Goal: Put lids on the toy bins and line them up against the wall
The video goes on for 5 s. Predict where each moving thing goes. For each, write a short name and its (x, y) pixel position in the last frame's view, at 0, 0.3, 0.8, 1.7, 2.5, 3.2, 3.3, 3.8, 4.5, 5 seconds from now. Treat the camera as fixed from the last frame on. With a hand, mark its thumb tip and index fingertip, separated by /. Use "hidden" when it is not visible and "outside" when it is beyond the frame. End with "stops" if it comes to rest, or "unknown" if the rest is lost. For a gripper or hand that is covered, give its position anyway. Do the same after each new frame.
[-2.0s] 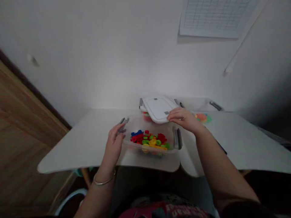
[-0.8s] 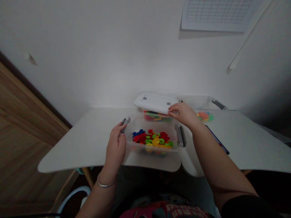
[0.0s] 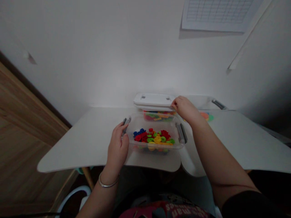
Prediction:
clear bin of colorful building blocks: (155, 136) (155, 136) (154, 136) (154, 145) (157, 146) (159, 144) stops
white lid with gray handle: (155, 100) (157, 97) (155, 105) (155, 120) (156, 127) (160, 126) stops
left hand: (126, 134)/(128, 126) (127, 134)/(129, 125) (123, 134)/(119, 121) (126, 126)/(121, 114) (133, 131)/(132, 123) (133, 127)/(133, 117) (133, 127)/(135, 118) (138, 125)/(141, 122) (136, 124)/(134, 113) (135, 122)/(131, 113)
right hand: (173, 104)/(171, 106) (175, 105)/(173, 104) (191, 117)/(193, 115) (177, 104)/(173, 101) (175, 116)/(172, 114) (173, 121)/(173, 112) (176, 119)/(174, 112) (181, 124)/(177, 118) (181, 125)/(177, 113) (179, 126)/(178, 114)

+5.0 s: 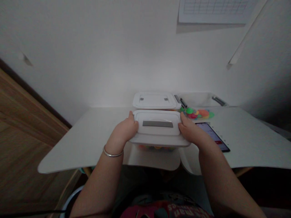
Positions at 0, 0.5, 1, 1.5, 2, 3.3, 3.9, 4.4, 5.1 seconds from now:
clear bin of colorful building blocks: (158, 143) (157, 143) (147, 144) (122, 143) (109, 130) (119, 110) (116, 113) stops
white lid with gray handle: (158, 125) (156, 125) (147, 127) (120, 127) (106, 116) (117, 99) stops
clear bin of colorful balls and toys: (200, 107) (200, 107) (200, 107) (200, 107) (200, 107) (200, 107) (198, 105) (208, 103) (183, 127)
left hand: (134, 122)/(130, 112) (140, 120)/(128, 113) (166, 136)/(163, 125) (134, 136)/(137, 125) (116, 121)/(119, 116) (128, 110)/(125, 100) (142, 112)/(139, 101) (138, 108)/(140, 106) (136, 109)/(137, 108)
right hand: (179, 124)/(177, 112) (167, 123)/(180, 112) (172, 123)/(172, 111) (163, 127)/(162, 119) (162, 134)/(158, 132) (160, 134)/(156, 132) (190, 112)/(189, 109) (195, 109)/(194, 109) (170, 138)/(169, 141)

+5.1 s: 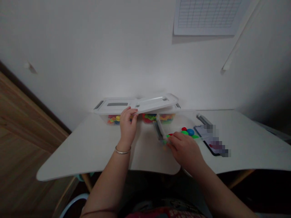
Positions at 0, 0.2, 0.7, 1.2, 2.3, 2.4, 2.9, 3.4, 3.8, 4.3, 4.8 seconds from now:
clear bin of colorful balls and toys: (183, 130) (175, 130) (165, 134) (165, 135) (155, 141) (155, 141) (155, 141) (155, 141) (155, 141) (155, 141) (155, 149)
white lid with gray handle: (153, 104) (154, 106) (148, 108) (137, 104) (144, 89) (147, 103) (153, 116) (153, 120) (154, 126) (155, 129) (155, 130)
left hand: (136, 113)/(137, 112) (138, 117)/(138, 116) (132, 119)/(132, 118) (119, 119)/(119, 117) (102, 102)/(104, 100) (110, 102)/(113, 102) (127, 107)/(127, 104) (123, 125)/(122, 115) (126, 130)/(125, 119) (129, 131)/(129, 122) (132, 131)/(131, 120)
right hand: (170, 141)/(170, 145) (160, 145)/(160, 146) (145, 150)/(144, 145) (193, 127)/(188, 123) (187, 118)/(188, 107) (193, 110)/(189, 100) (178, 109)/(177, 101) unknown

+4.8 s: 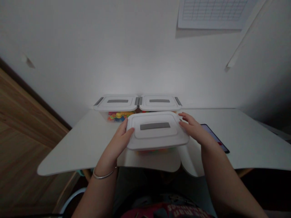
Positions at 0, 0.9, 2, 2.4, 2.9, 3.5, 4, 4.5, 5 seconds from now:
clear bin of colorful balls and toys: (156, 148) (158, 146) (158, 146) (157, 145) (158, 145) (159, 145) (158, 145) (169, 145) (171, 144)
white lid with gray handle: (156, 128) (159, 127) (158, 126) (157, 126) (158, 126) (158, 127) (158, 126) (170, 124) (172, 125)
right hand: (179, 122)/(176, 115) (181, 123)/(180, 117) (177, 123)/(181, 115) (177, 124)/(182, 115) (177, 125)/(182, 114) (177, 128)/(174, 120) (189, 128)/(178, 125) (195, 130)/(195, 123) (194, 127)/(200, 120)

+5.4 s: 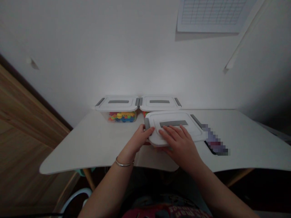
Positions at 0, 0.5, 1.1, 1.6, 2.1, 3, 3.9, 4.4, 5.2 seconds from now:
clear bin of colorful balls and toys: (172, 144) (179, 141) (196, 125) (207, 121) (198, 114) stops
white lid with gray handle: (174, 125) (184, 122) (203, 112) (215, 108) (200, 103) stops
left hand: (155, 127)/(152, 128) (164, 129)/(161, 129) (166, 130)/(170, 118) (149, 117)/(145, 107) (146, 117)/(144, 108) (152, 126)/(157, 115) (150, 135)/(151, 128) stops
right hand: (163, 146)/(160, 132) (179, 140)/(170, 138) (207, 128)/(202, 126) (210, 118)/(208, 117) (195, 111)/(192, 110) (182, 131)/(185, 121) (208, 144)/(218, 143) (207, 144)/(217, 145) (206, 144)/(217, 145)

